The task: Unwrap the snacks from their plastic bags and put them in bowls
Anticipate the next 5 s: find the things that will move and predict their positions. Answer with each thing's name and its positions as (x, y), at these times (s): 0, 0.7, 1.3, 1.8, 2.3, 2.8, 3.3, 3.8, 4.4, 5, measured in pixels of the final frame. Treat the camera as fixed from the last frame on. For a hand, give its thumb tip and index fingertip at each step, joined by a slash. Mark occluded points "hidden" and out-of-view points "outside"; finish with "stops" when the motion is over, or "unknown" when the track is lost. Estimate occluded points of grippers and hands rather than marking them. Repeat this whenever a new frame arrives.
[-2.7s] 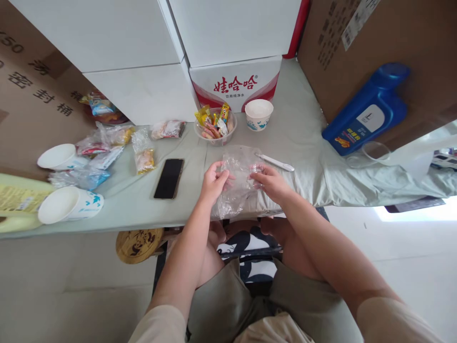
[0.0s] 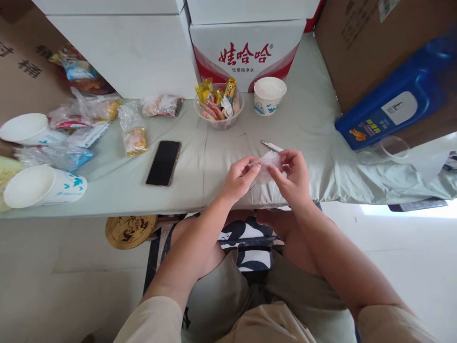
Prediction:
clear plastic bag: (268, 166) (263, 93) hidden hidden hidden hidden hidden hidden hidden hidden
clear plastic bag: (133, 130) (133, 130) (133, 130) (126, 132) (187, 135) (251, 140) (257, 155) (248, 147) (236, 139) (217, 131)
yellow snack packet: (135, 142) (135, 142) (135, 142) (134, 152) (183, 141) (248, 152) (257, 159) (249, 146) (236, 139) (217, 131)
white utility knife: (272, 147) (272, 147) (272, 147) (272, 147) (272, 147) (272, 147) (272, 147) (272, 147) (281, 146) (254, 159)
left hand: (263, 165)/(262, 168) (246, 145)/(246, 149) (240, 148)/(242, 154) (234, 157)/(241, 151) unknown
right hand: (267, 167)/(273, 160) (263, 87)/(267, 92) (224, 61)/(229, 67) (143, 146)/(131, 152) (190, 149)/(172, 126) (273, 157)/(270, 140) (270, 160)/(257, 155) (259, 168)/(243, 153) (283, 152)/(279, 150) (260, 161)/(253, 165)

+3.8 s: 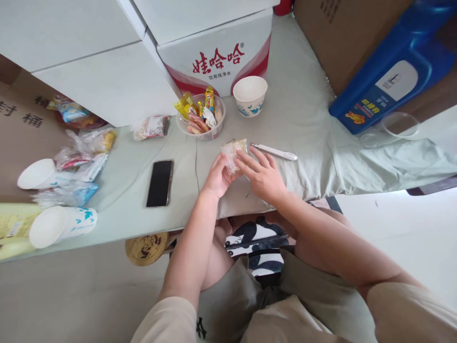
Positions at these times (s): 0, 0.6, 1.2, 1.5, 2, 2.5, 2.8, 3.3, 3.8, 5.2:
clear plastic bag: (234, 155) (221, 150) (199, 146) (239, 159) (236, 161) (236, 164) (234, 167) (240, 198) (228, 203) (228, 173)
yellow snack packet: (235, 154) (220, 151) (199, 146) (239, 155) (243, 164) (240, 164) (238, 166) (240, 181) (243, 182) (201, 117)
white utility knife: (275, 152) (271, 145) (245, 165) (268, 147) (280, 148) (277, 147) (279, 151) stops
left hand: (229, 152)/(234, 149) (228, 164)/(221, 148) (212, 156)/(198, 143) (241, 167)/(223, 153) (232, 161)/(216, 147) (211, 167)/(201, 150) (219, 168)/(217, 169) (222, 202)/(221, 196) (210, 174)/(212, 177) (224, 204)/(229, 200)
right hand: (251, 174)/(231, 161) (275, 152)/(271, 150) (250, 167)/(245, 171) (273, 152)/(269, 149) (252, 170)/(247, 153) (284, 152)/(276, 149) (259, 164)/(254, 160) (258, 187)/(256, 187) (251, 187)/(240, 173) (251, 207)/(239, 181)

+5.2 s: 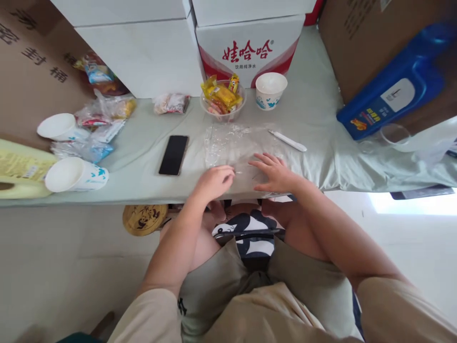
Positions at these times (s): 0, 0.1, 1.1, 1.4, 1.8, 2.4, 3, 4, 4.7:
clear plastic bag: (239, 152) (241, 155) (247, 151) (247, 156) (246, 165) (259, 173) (249, 186) (248, 162) (247, 158)
left hand: (231, 179)/(236, 177) (225, 168)/(230, 172) (220, 158)/(216, 150) (218, 158)/(214, 142) (216, 161)/(213, 148) (231, 167)/(235, 156) (229, 147)/(230, 135) (239, 150)/(239, 149) (238, 161)/(236, 153)
right hand: (254, 187)/(247, 164) (256, 192)/(246, 166) (281, 146)/(280, 150) (284, 150)/(287, 141) (282, 172)/(279, 156) (298, 152)/(290, 145) (247, 182)/(250, 184) (258, 153)/(263, 152) (261, 161)/(258, 152)

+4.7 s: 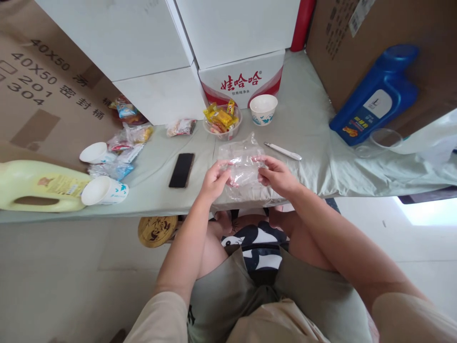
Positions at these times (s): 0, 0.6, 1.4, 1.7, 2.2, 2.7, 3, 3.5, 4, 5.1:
clear plastic bag: (243, 170) (250, 172) (246, 177) (246, 178) (245, 170) (246, 166) (247, 172) (249, 159) (247, 169) hidden
left hand: (233, 172)/(233, 165) (235, 162)/(234, 167) (236, 171)/(230, 153) (233, 166)/(225, 151) (240, 170)/(225, 150) (234, 169)/(231, 162) (228, 166)/(230, 166) (230, 167)/(226, 162) (246, 168)/(247, 169) (244, 160)/(249, 165)
right hand: (254, 171)/(252, 163) (267, 156)/(266, 152) (257, 164)/(259, 160) (255, 168)/(260, 164) (253, 169)/(258, 169) (262, 160)/(261, 163) (260, 160)/(261, 165) (265, 160)/(268, 161) (254, 163)/(261, 160) (253, 113)/(257, 114)

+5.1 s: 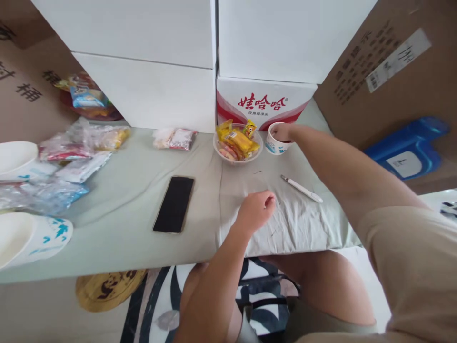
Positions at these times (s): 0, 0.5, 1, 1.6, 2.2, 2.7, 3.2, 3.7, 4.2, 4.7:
yellow snack packet: (242, 142) (242, 142) (242, 142) (232, 149) (240, 147) (243, 141) (264, 146) (310, 135) (322, 99) hidden
clear plastic bowl of snacks: (238, 145) (238, 145) (238, 145) (238, 145) (238, 145) (237, 143) (258, 147) (304, 137) (318, 106) (318, 106)
white paper bowl with blue print: (278, 140) (278, 140) (278, 140) (278, 140) (283, 148) (284, 146) (321, 111) (332, 90) (332, 90) hidden
left hand: (272, 200)/(276, 205) (271, 200)/(275, 204) (257, 197)/(262, 201) (254, 198)/(259, 200) (248, 191)/(250, 181) (236, 163)/(232, 156) (260, 166)/(254, 162) (312, 152)/(311, 141) (279, 180)/(278, 168) (249, 194)/(252, 200)
right hand: (270, 137)/(274, 139) (265, 141)/(269, 145) (257, 141)/(254, 133) (241, 156)/(228, 148) (287, 150)/(283, 140) (295, 159)/(291, 158) (317, 135)/(318, 122) (324, 167)/(317, 161) (298, 143)/(296, 136) (275, 159)/(267, 155)

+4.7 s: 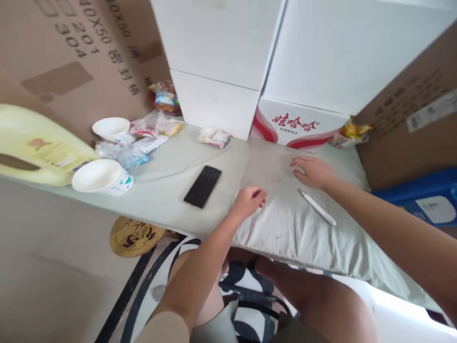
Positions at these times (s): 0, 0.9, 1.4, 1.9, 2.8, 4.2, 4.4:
white paper bowl with blue print: (101, 178) (101, 178) (101, 178) (101, 178) (101, 178) (112, 176) (229, 139)
translucent pink plastic bowl: (166, 104) (164, 108) (162, 109) (126, 84) hidden (315, 169) (315, 169)
bunch of bagged snacks: (165, 93) (162, 98) (159, 100) (127, 69) (202, 141) stops
right hand: (295, 171)/(288, 167) (164, 111)/(167, 104) (162, 126)/(164, 117) (150, 109)/(144, 98) unknown

